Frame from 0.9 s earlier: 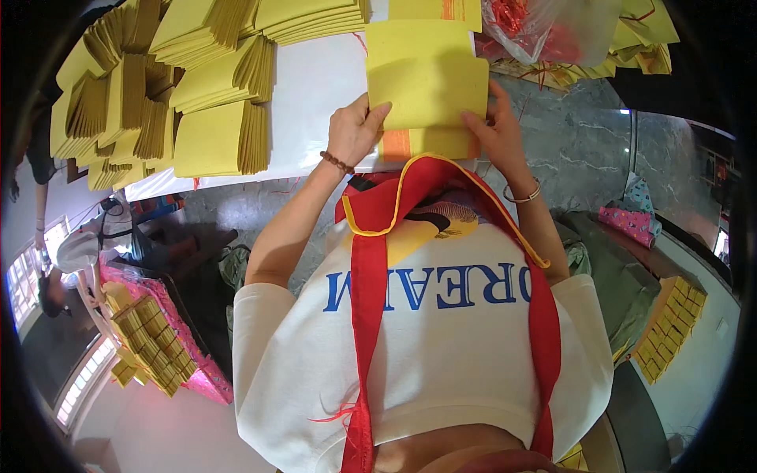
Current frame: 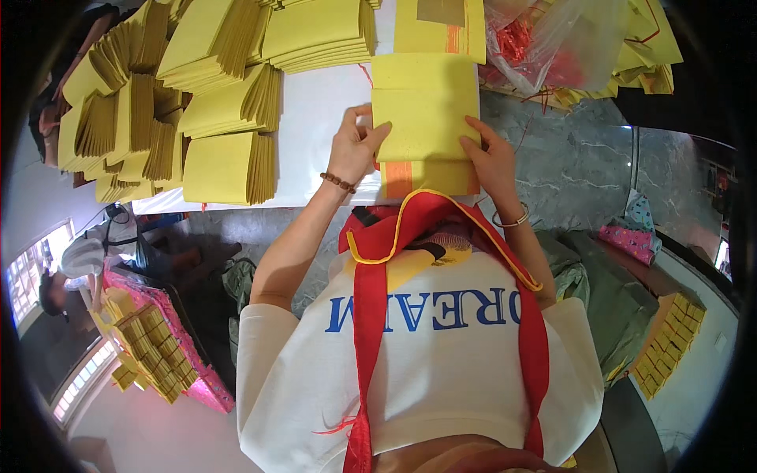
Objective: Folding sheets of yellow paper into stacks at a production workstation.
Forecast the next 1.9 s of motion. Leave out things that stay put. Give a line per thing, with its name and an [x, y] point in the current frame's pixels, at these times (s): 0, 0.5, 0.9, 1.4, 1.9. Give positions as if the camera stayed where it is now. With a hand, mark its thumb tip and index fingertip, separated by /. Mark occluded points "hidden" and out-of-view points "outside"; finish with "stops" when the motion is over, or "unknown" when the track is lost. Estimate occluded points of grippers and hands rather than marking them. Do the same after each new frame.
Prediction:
folded yellow paper sheet: [425, 109] [426, 118] [427, 108] [424, 100] [327, 11]
left hand: [386, 128]/[380, 118] [439, 154]/[443, 121] [428, 161]/[441, 123] [428, 143]/[439, 116] [309, 36]/[324, 7]
right hand: [464, 141]/[469, 121] [461, 142]/[467, 121] [431, 156]/[446, 119] [517, 117]/[504, 101] [521, 103]/[532, 95]

